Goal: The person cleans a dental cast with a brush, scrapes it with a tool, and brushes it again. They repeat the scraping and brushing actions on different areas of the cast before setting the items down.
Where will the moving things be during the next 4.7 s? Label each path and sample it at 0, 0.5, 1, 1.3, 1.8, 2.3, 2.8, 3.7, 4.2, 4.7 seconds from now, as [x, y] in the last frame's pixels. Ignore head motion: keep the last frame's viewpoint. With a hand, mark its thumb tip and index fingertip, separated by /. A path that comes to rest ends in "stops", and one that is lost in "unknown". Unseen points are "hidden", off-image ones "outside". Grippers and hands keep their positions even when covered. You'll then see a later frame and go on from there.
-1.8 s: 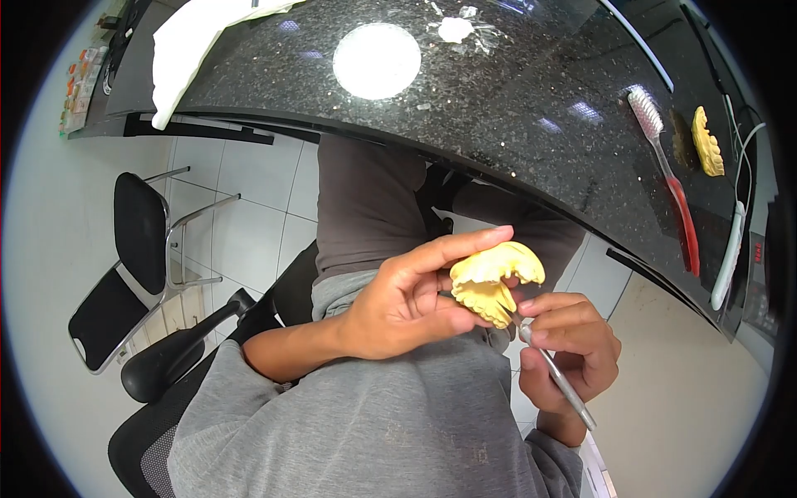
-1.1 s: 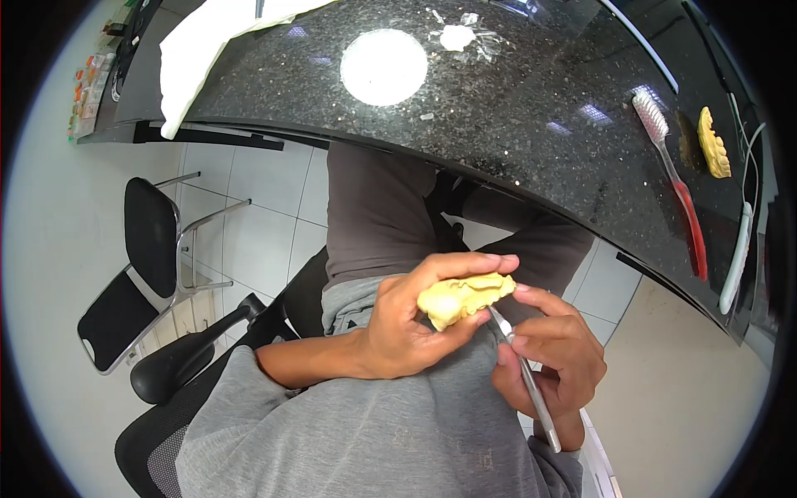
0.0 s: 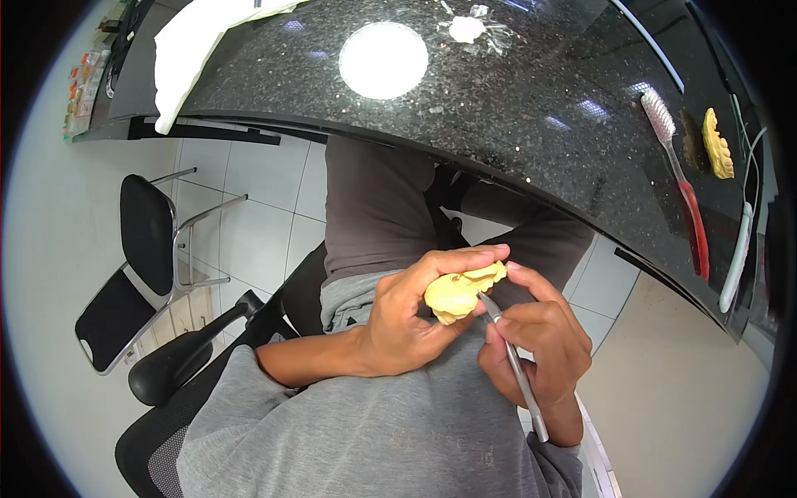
yellow dental cast: [461, 290] [459, 273] [472, 304] [470, 314] [469, 317] [463, 303] [460, 285] [446, 292] stops
metal scalpel: [514, 365] [582, 357] [552, 354] [540, 367] [536, 370] [541, 341] [534, 338] [538, 375] [530, 370] [531, 366]
left hand: [485, 306]/[485, 255] [481, 296]/[483, 237] [464, 296]/[508, 235] [453, 279]/[507, 252] [455, 266]/[513, 265] [442, 236]/[513, 286] [401, 343]/[489, 247] [493, 300]/[484, 253] [495, 305]/[478, 255] [496, 304]/[475, 253]
right hand: [491, 321]/[503, 321] [537, 338]/[584, 318] [507, 332]/[546, 321] [500, 336]/[531, 330] [496, 333]/[523, 330] [486, 330]/[517, 299] [493, 305]/[519, 294] [495, 329]/[532, 330] [486, 325]/[519, 323] [486, 323]/[512, 316]

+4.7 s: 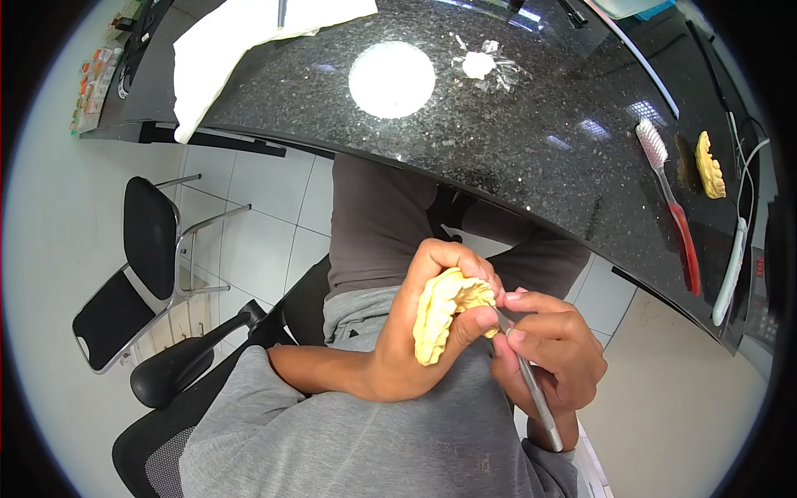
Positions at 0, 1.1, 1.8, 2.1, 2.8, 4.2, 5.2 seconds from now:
yellow dental cast: [447, 306] [460, 301] [463, 303] [463, 299] [455, 274] [478, 286] [481, 280]
metal scalpel: [528, 376] [539, 373] [536, 370] [528, 363] [683, 302] [701, 301] [521, 380]
left hand: [497, 319]/[479, 273] [504, 314]/[494, 274] [505, 309]/[492, 277] [501, 301]/[485, 272] [426, 278]/[482, 233] [441, 259]/[498, 242] [440, 269]/[506, 235]
right hand: [487, 337]/[512, 330] [498, 331]/[528, 334] [495, 321]/[521, 329] [492, 316]/[518, 326] [684, 247]/[693, 222] [693, 235]/[702, 222] [480, 358]/[507, 353]

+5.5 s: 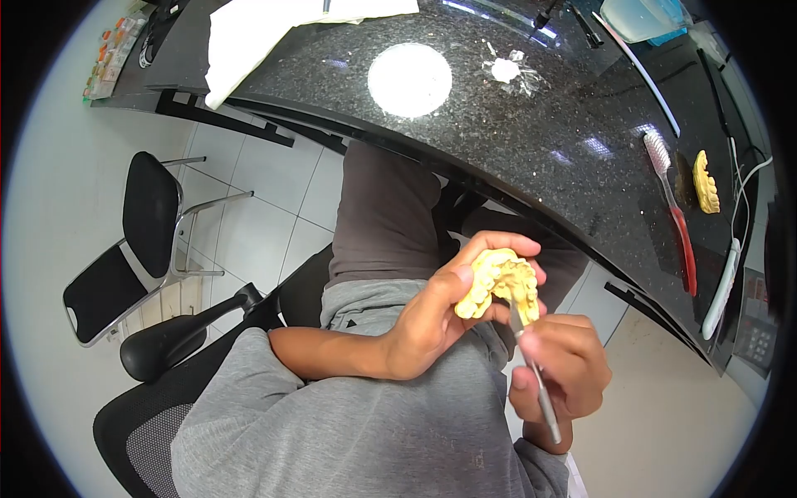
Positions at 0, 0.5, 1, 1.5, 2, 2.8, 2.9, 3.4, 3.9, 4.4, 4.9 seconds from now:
yellow dental cast: [501, 278] [507, 294] [497, 274] [497, 270] [497, 269] [487, 262] [486, 262] [486, 256] [470, 246] [455, 230] [499, 239]
metal scalpel: [534, 369] [534, 376] [529, 388] [508, 388] [509, 387] [514, 376] [515, 379] [695, 339] [598, 398] [559, 369] [615, 409]
red toothbrush: [675, 212] [675, 212] [675, 212] [675, 212] [675, 212] [675, 212] [675, 212] [675, 212] [572, 332] [532, 323] [599, 363]
left hand: [473, 265]/[533, 244] [470, 247]/[542, 279] [469, 268]/[520, 234] [423, 255]/[517, 237] [422, 257]/[519, 242] [425, 274]/[498, 218] [421, 280]/[495, 219] [459, 247]/[498, 210] [444, 218]/[497, 204] [430, 206]/[474, 197] [491, 216]/[516, 211]
right hand: [490, 361]/[522, 344] [493, 359]/[513, 351] [494, 368]/[528, 356] [483, 352]/[505, 354] [487, 355]/[505, 352] [483, 340]/[511, 338] [488, 342]/[516, 339] [716, 284]/[728, 269] [582, 337]/[589, 327] [541, 344]/[540, 321] [599, 363]/[608, 359]

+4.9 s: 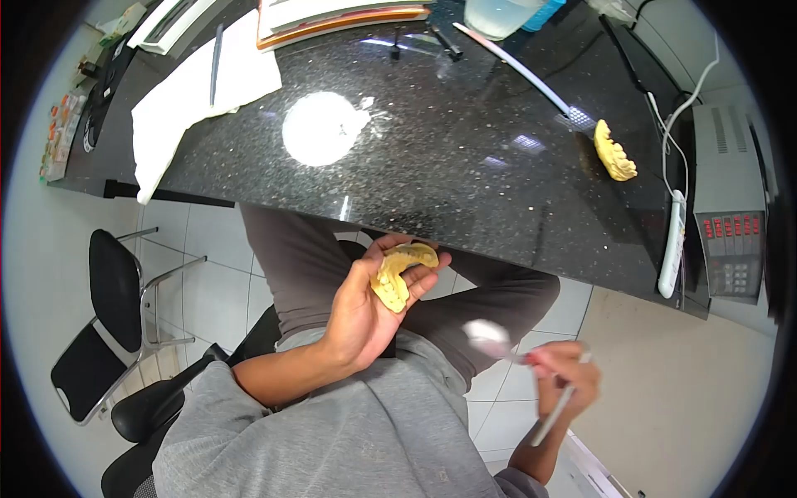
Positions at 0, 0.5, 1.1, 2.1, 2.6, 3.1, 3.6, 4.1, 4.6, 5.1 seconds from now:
yellow dental cast: [397, 269] [427, 298] [413, 317] [419, 326] [416, 292] [405, 299] [384, 298] [384, 306] [389, 317] [394, 318]
metal scalpel: [563, 398] [632, 261] [560, 394] [482, 369] [477, 362] [474, 371] [455, 380] stops
red toothbrush: [526, 360] [588, 194] [571, 185] stops
left hand: [383, 251]/[411, 239] [416, 276]/[463, 271] [390, 284]/[445, 270] [392, 285]/[442, 279] [386, 290]/[413, 242] [403, 334]/[374, 252] [397, 326]/[346, 295] [403, 333]/[345, 313] [409, 338]/[352, 327] [404, 345]/[349, 324]
right hand: [535, 357]/[538, 353] [607, 220]/[611, 210] [585, 428]/[594, 344] [450, 349]/[480, 337] [453, 362]/[477, 339] [442, 357]/[462, 335] [420, 362]/[439, 354] [415, 359]/[435, 353] [417, 365]/[435, 360] [416, 364]/[441, 356]

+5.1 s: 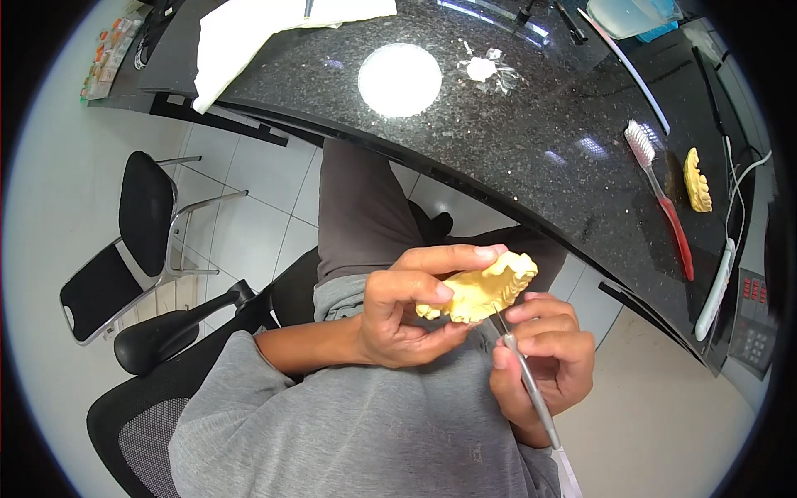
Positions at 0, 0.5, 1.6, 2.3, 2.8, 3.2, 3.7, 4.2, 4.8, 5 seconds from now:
left hand: [477, 322]/[439, 288] [477, 326]/[445, 291] [479, 325]/[449, 292] [477, 322]/[445, 282] [475, 311]/[446, 281] [475, 319]/[443, 288] [480, 320]/[452, 301] [483, 321]/[452, 304] stops
right hand: [488, 346]/[520, 342] [481, 350]/[504, 349] [487, 346]/[508, 349] [479, 336]/[499, 342] [482, 335]/[503, 341] [482, 344]/[502, 348] [488, 342]/[506, 346] [491, 342]/[511, 348] [496, 345]/[514, 350] [499, 347]/[518, 353]

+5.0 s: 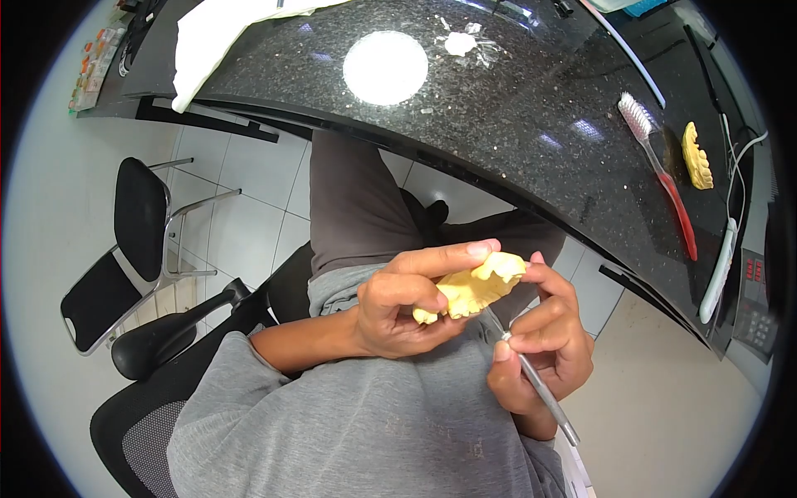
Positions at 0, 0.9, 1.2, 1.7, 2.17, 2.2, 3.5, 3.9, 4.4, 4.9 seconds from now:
yellow dental cast: [473, 286] [471, 294] [475, 297] [477, 304] [474, 286] [473, 284] [475, 250] [466, 252] [459, 218] [462, 234]
metal scalpel: [529, 371] [519, 376] [522, 377] [529, 378] [525, 372] [524, 369] [683, 317] [688, 310] [560, 346] [559, 345]
red toothbrush: [664, 178] [664, 178] [664, 178] [664, 178] [664, 178] [664, 178] [669, 181] [686, 231] [528, 302] [538, 298]
left hand: [476, 315]/[437, 294] [470, 315]/[441, 304] [468, 318]/[445, 305] [468, 322]/[447, 306] [466, 312]/[458, 289] [466, 312]/[458, 288] [463, 290]/[432, 223] [445, 281]/[426, 222] [455, 263]/[420, 221] [452, 262]/[436, 233]
right hand: [494, 336]/[515, 342] [483, 339]/[507, 344] [488, 339]/[509, 345] [495, 342]/[512, 345] [494, 333]/[513, 340] [493, 331]/[512, 339] [687, 245]/[700, 219] [685, 248]/[690, 221] [536, 312]/[535, 289] [542, 305]/[544, 286]

